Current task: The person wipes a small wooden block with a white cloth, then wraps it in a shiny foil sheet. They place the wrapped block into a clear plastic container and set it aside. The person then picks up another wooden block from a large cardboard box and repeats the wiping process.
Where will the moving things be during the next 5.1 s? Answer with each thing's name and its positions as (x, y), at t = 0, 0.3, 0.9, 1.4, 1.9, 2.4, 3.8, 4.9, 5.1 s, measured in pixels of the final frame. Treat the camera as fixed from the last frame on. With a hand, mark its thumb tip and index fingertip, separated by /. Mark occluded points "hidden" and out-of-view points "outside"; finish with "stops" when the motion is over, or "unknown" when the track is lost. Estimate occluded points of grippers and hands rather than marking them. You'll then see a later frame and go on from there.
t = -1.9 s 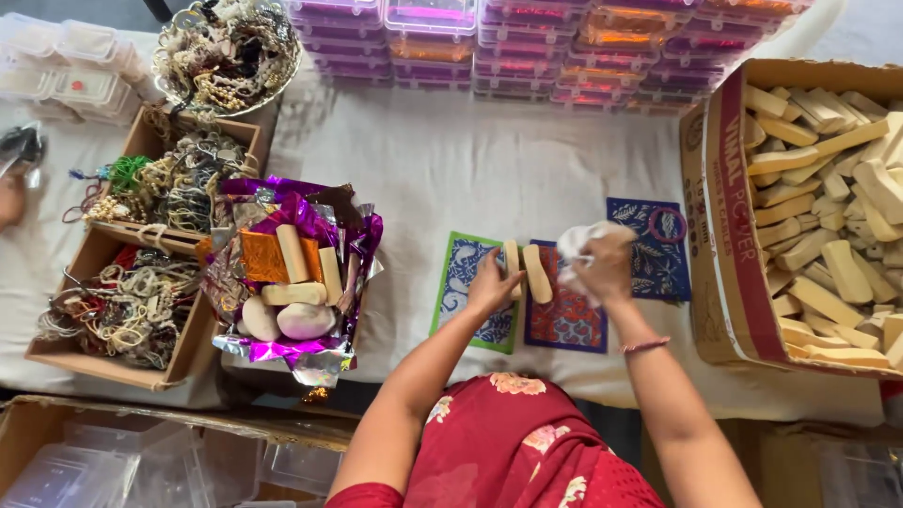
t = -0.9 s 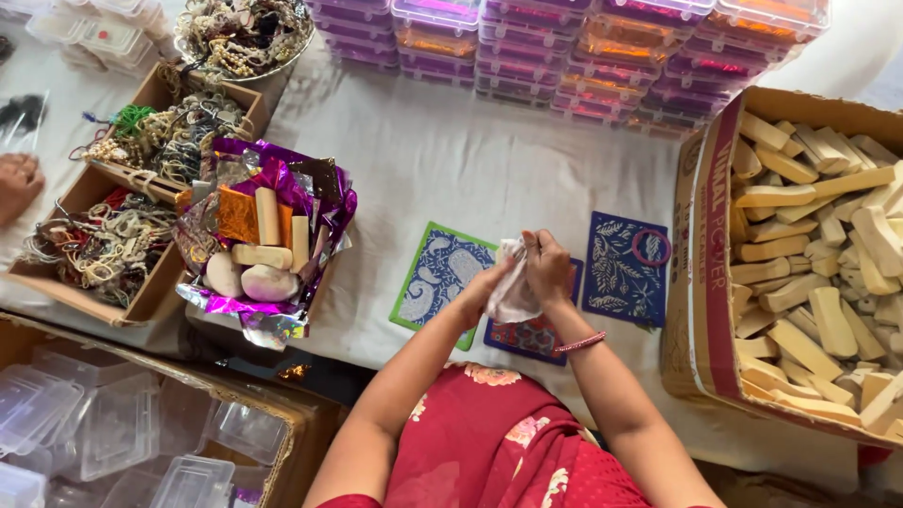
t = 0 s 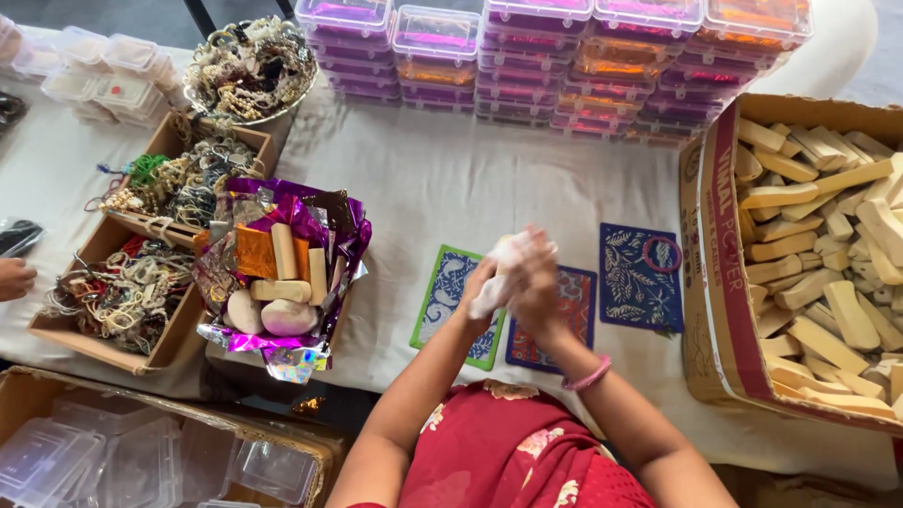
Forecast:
white cloth: (502, 272) (550, 253) (516, 290) (507, 264) (521, 254) (529, 262) (534, 245) (529, 304) (528, 297)
small wooden block: hidden (512, 277) (488, 275) (477, 274) (477, 274) (477, 274) (512, 276) (476, 274) (471, 274)
small wooden block: (530, 286) (530, 286) (517, 266) (509, 282) (500, 298) (508, 302) (529, 314) (520, 288) (519, 283)
left hand: (504, 251)/(520, 244) (509, 266)/(518, 262) (491, 279)/(489, 265) (493, 261)/(514, 259) (502, 261)/(520, 268) (511, 276)/(524, 281) (510, 263)/(518, 255) (493, 275)/(489, 254) (512, 274)/(508, 255)
right hand: (507, 264)/(514, 242) (546, 234)/(549, 236) (512, 289)/(530, 263) (499, 283)/(493, 258) (508, 261)/(511, 247) (512, 272)/(515, 255) (540, 228)/(537, 219) (515, 306)/(523, 263) (523, 277)/(523, 266)

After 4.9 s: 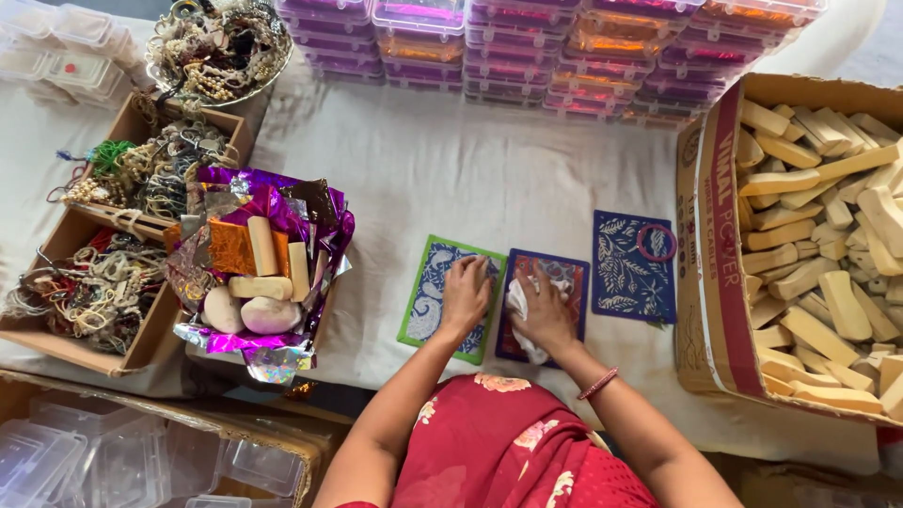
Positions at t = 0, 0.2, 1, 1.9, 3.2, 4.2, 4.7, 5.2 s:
white cloth: (525, 313) (524, 305) (510, 280) (514, 304) (515, 260) (518, 301) (511, 282) (538, 284)
small wooden block: (470, 280) (465, 279) hidden hidden hidden (500, 279) (469, 281) (489, 286)
small wooden block: (516, 294) (514, 289) (486, 255) hidden (503, 335) (480, 280) (495, 285) (511, 290)
left hand: (488, 280)/(483, 260) (507, 279)/(503, 260) (491, 257)/(488, 245) (484, 290)/(473, 256) (495, 261)/(517, 254) (473, 260)/(485, 266) (492, 262)/(518, 259) (484, 267)/(499, 266)
right hand: (511, 313)/(519, 269) (518, 283)/(518, 270) (492, 299)/(509, 264) (515, 289)/(519, 278) (495, 297)/(501, 270) (511, 318)/(522, 291) (494, 298)/(495, 269) (537, 270)/(528, 259)

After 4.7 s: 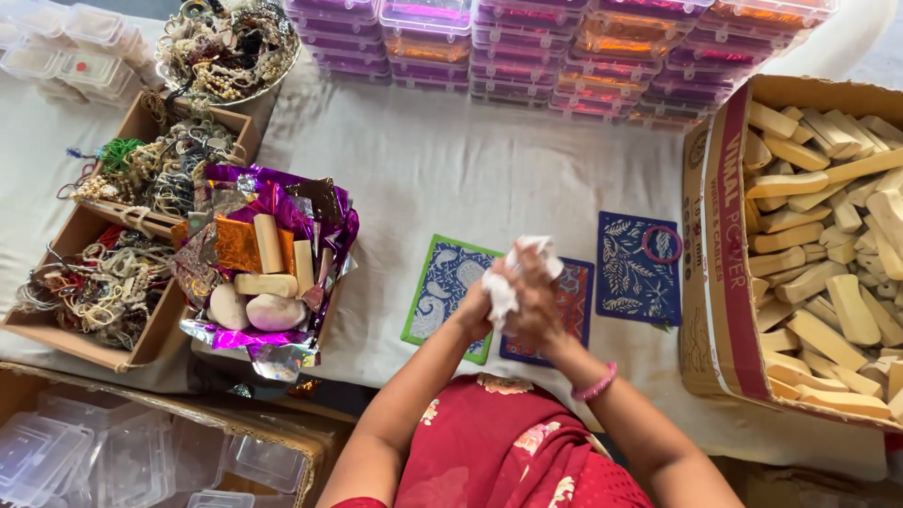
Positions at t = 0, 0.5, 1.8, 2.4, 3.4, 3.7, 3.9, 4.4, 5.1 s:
white cloth: (514, 278) (541, 280) (503, 271) (544, 278) (515, 263) (496, 274) (535, 254) (522, 299) (544, 275)
small wooden block: (471, 277) (492, 282) hidden (504, 269) (491, 272) (492, 245) (510, 292) (513, 286) (517, 279)
small wooden block: (497, 281) (513, 286) hidden hidden hidden hidden hidden hidden (518, 291)
left hand: (494, 258)/(521, 255) (486, 263)/(502, 261) (511, 266)/(531, 265) (492, 265)/(481, 239) (512, 281)/(488, 252) (481, 247)/(497, 232) (511, 262)/(526, 249) (512, 265)/(527, 263) (505, 300)/(492, 271)
right hand: (496, 294)/(498, 265) (540, 266)/(531, 255) (499, 274)/(495, 250) (548, 272)/(541, 251) (517, 267)/(512, 264) (495, 280)/(504, 245) (547, 221)/(553, 201) (506, 243)/(508, 242) (551, 277)/(542, 261)

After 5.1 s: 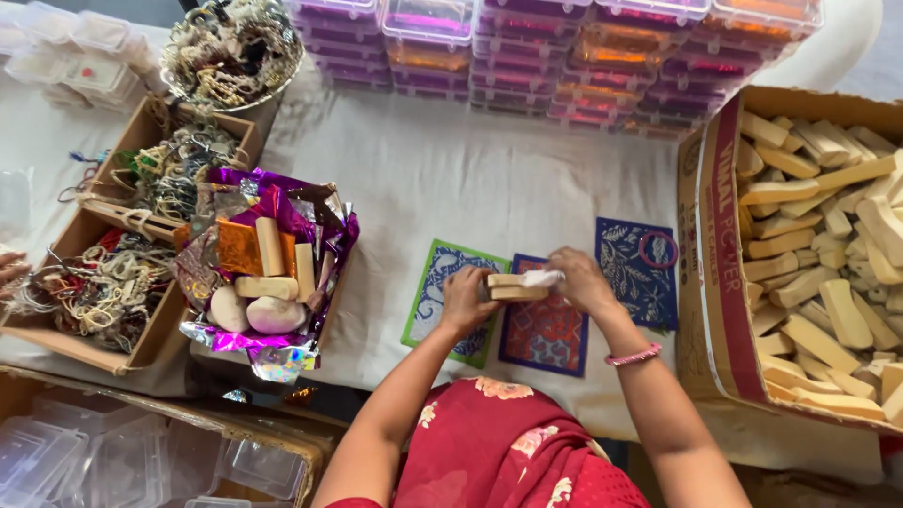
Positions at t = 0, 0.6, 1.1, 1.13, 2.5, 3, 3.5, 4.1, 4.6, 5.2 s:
white cloth: (543, 278) (542, 251) (537, 240) (533, 238) (579, 260) (551, 231) (523, 234) (528, 276) (534, 254) (536, 258)
small wooden block: (516, 281) (512, 277) (519, 274) (517, 275) (546, 269) (532, 292) (526, 274) (506, 286) (510, 282) (515, 281)
small wooden block: (518, 294) (514, 288) (522, 285) (521, 286) (547, 278) (541, 302) (535, 283) (509, 293) (513, 294) (519, 293)
left hand: (504, 302)/(492, 274) (504, 301)/(494, 273) (506, 302)/(493, 276) (506, 302)/(493, 276) (540, 286)/(545, 259) (529, 280)/(539, 270) (522, 264)/(530, 250) (507, 296)/(496, 268) (500, 307)/(490, 275) (507, 306)/(495, 277)
right hand: (550, 279)/(541, 263) (535, 260)/(526, 244) (550, 241)/(545, 240) (542, 246)/(536, 243) (587, 283)/(584, 266) (561, 236)/(555, 228) (544, 220)/(532, 229) (552, 294)/(538, 265) (532, 270)/(529, 255) (541, 262)/(545, 257)

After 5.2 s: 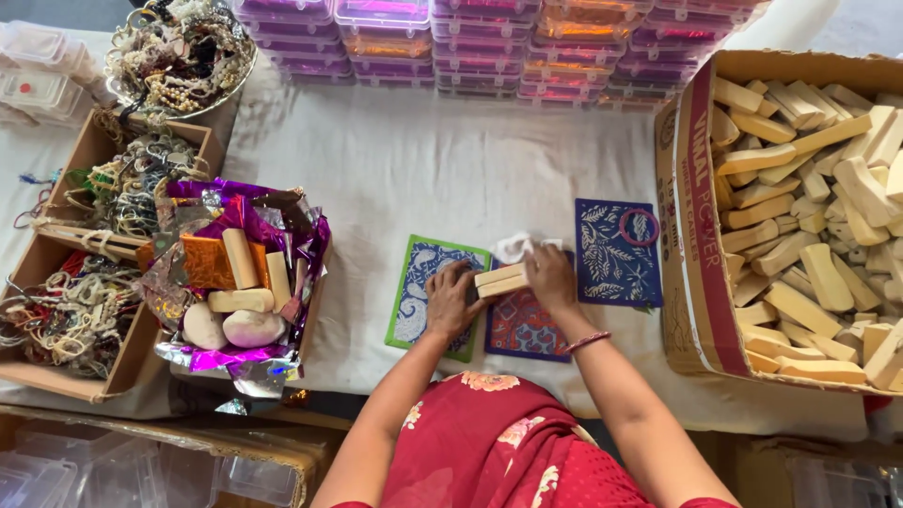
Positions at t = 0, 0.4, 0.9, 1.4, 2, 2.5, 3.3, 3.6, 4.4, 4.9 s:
white cloth: (519, 248) (509, 253) (571, 254) (535, 232) (533, 267) (556, 245) (531, 254) (568, 253) (502, 262) (513, 242)
small wooden block: (499, 274) (486, 278) (526, 268) (515, 282) (504, 270) (498, 274) (511, 270) (516, 269) (501, 249) (490, 234)
small wooden block: (504, 285) (488, 287) (531, 275) (522, 294) (507, 282) (500, 285) (514, 282) (519, 281) hidden hidden
left hand: (492, 299)/(478, 271) (489, 299)/(477, 267) (517, 283)/(519, 253) (511, 273)/(522, 266) (507, 291)/(490, 244) (494, 298)/(470, 248) (489, 294)/(472, 247) (517, 298)/(503, 247) (483, 254)/(503, 245) (493, 242)/(477, 215)
right hand: (524, 253)/(529, 247) (490, 267)/(491, 261) (568, 269)/(562, 256) (539, 239)/(535, 225) (535, 290)/(521, 267) (521, 257)/(527, 239) (490, 277)/(489, 260) (576, 243)/(576, 238) (486, 286)/(497, 248) (516, 263)/(496, 250)

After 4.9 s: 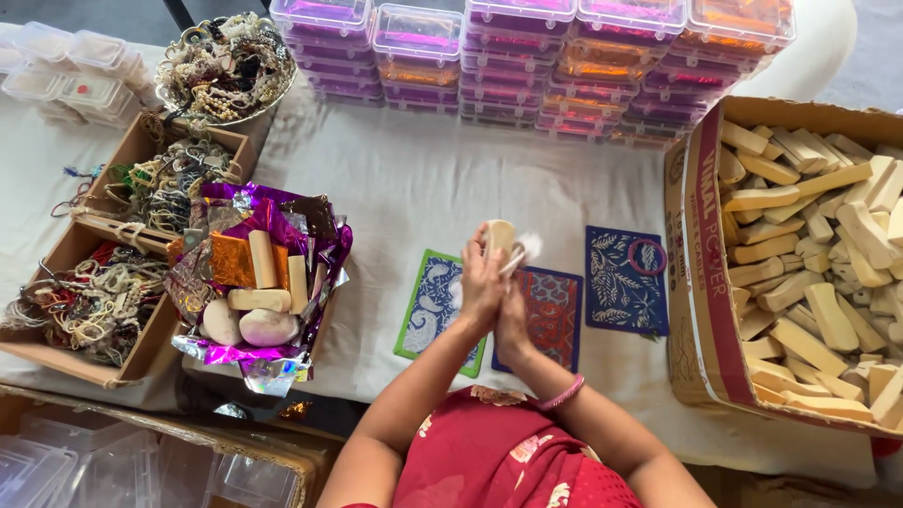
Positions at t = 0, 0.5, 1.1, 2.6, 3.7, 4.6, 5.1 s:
white cloth: (519, 253) (523, 224) (512, 210) (524, 234) (502, 255) (556, 227) (556, 227)
small wooden block: (498, 243) (519, 281) (503, 250) (514, 267) hidden (504, 305) (509, 311)
small wooden block: hidden (534, 298) (513, 264) (533, 291) hidden (506, 294) (512, 299)
left hand: (501, 250)/(487, 225) (520, 284)/(520, 254) (499, 253)/(493, 224) (502, 281)/(520, 257) (484, 246)/(491, 237) (364, 252)/(358, 236) (240, 264)/(228, 267)
right hand: (521, 272)/(503, 260) (526, 238)/(530, 228) (533, 246)/(505, 235) (542, 243)/(531, 232) (476, 297)/(481, 262) (518, 323)/(511, 284) (515, 324)/(520, 288)

